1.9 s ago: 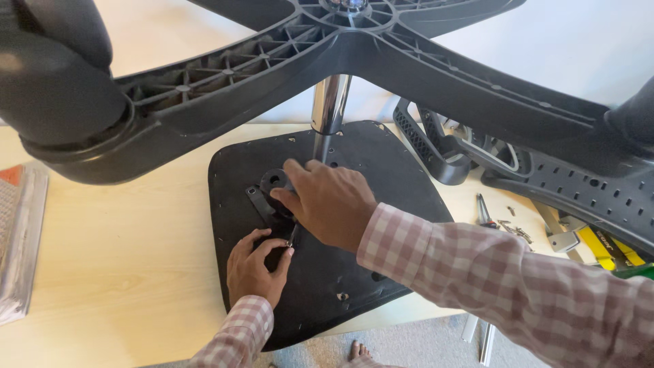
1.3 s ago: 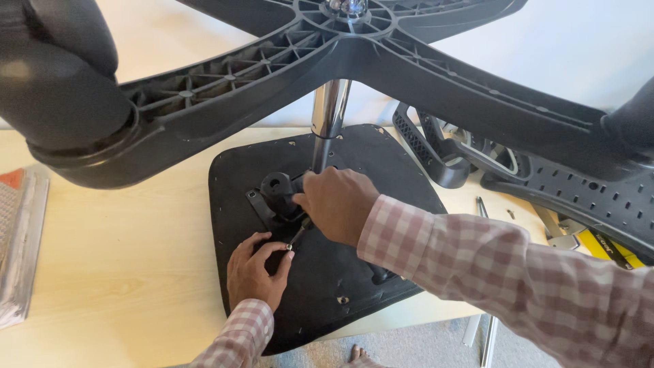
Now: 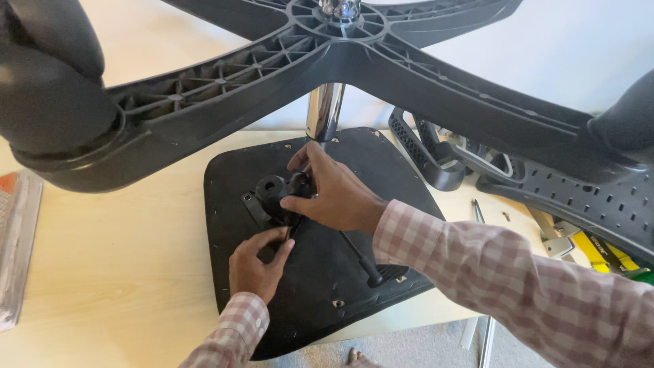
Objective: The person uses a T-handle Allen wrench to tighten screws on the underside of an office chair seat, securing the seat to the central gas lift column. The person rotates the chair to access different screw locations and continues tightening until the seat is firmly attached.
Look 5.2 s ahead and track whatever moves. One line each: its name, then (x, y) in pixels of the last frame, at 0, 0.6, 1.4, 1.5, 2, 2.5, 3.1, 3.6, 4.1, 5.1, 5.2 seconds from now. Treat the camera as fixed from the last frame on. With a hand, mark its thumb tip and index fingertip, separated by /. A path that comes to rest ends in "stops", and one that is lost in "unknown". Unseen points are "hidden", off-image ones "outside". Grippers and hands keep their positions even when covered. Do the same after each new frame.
black-handled screwdriver: (299, 196) (290, 199) (293, 208) (294, 202) (408, 246) (439, 319) (432, 309) (433, 311) (431, 312) (417, 236) (389, 207)
small metal screw: (288, 239) (286, 244) (284, 251) (285, 252) (288, 250) (282, 249) (280, 247) (280, 253) (279, 249) stops
left hand: (290, 241)/(284, 236) (298, 236)/(279, 239) (285, 254)/(278, 245) (282, 256)/(280, 249) (289, 251)/(283, 250) (288, 251)/(276, 255) (287, 251)/(278, 240) (281, 253)/(285, 243) (283, 253)/(279, 240) (285, 258)/(280, 245) (284, 258)/(279, 248)
right hand: (288, 205)/(297, 172) (281, 209)/(281, 189) (279, 221)/(274, 188) (282, 214)/(279, 178) (375, 199)/(380, 182) (396, 277)/(398, 270) (388, 277)/(390, 275) (388, 278)/(392, 277) (387, 278)/(391, 278) (402, 218)/(412, 205) (385, 186)/(389, 176)

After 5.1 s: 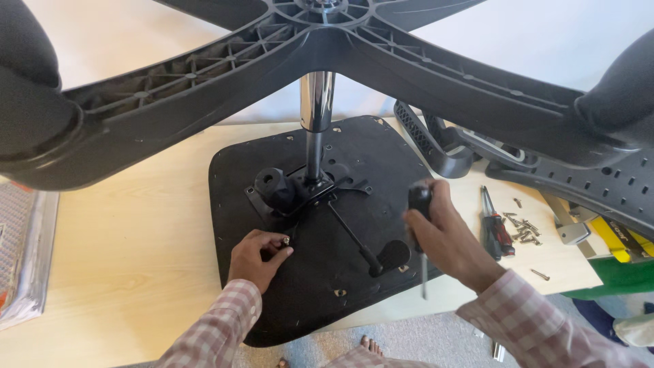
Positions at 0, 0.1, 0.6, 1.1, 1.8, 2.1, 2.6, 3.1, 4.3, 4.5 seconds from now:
black-handled screwdriver: (420, 229) (387, 200) (290, 196) (287, 196) (278, 198) (278, 197) (275, 202) (274, 198) (268, 204) (267, 199)
right hand: (404, 211)/(415, 197) (383, 179)/(388, 168) (284, 195)/(287, 166) (277, 202)/(292, 179) (270, 203)/(279, 168) (269, 203)/(281, 172) (264, 196)/(272, 175) (272, 189)/(267, 162) (255, 209)/(269, 181) (263, 198)/(261, 172)

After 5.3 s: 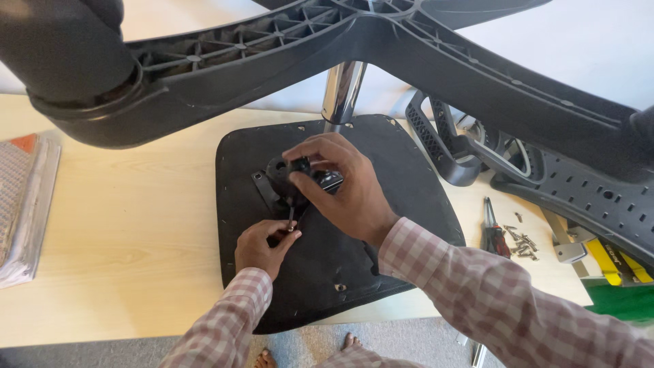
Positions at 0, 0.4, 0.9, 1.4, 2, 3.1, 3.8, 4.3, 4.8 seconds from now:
black-handled screwdriver: (295, 185) (293, 187) (293, 185) (297, 186) (296, 185) (437, 299) (490, 283) (524, 299) (515, 300)
small metal screw: (291, 228) (291, 228) (292, 230) (292, 229) (290, 227) (374, 238) hidden hidden hidden
left hand: (299, 234)/(291, 226) (299, 234)/(293, 225) (298, 234)/(291, 226) (298, 235)/(291, 227) (297, 232)/(288, 227) (379, 240)/(364, 236) (453, 255)/(439, 245) (418, 260)/(399, 243) (414, 274)/(409, 251)
right hand: (297, 179)/(291, 158) (288, 185)/(290, 161) (293, 179)/(286, 150) (296, 184)/(292, 161) (290, 184)/(292, 155) (378, 259)/(378, 257) (460, 268)/(462, 270) (510, 254)/(506, 259) (506, 255)/(507, 262)

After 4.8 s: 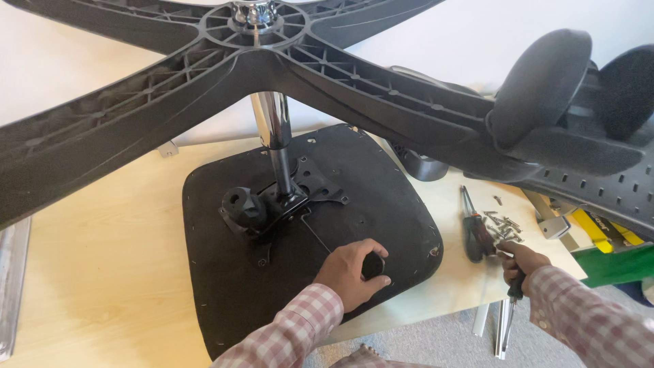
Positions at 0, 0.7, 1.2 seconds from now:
black-handled screwdriver: (515, 289) (488, 213) (445, 258)
right hand: (501, 243)/(503, 251) (472, 210)/(490, 206) (437, 277)/(444, 260)

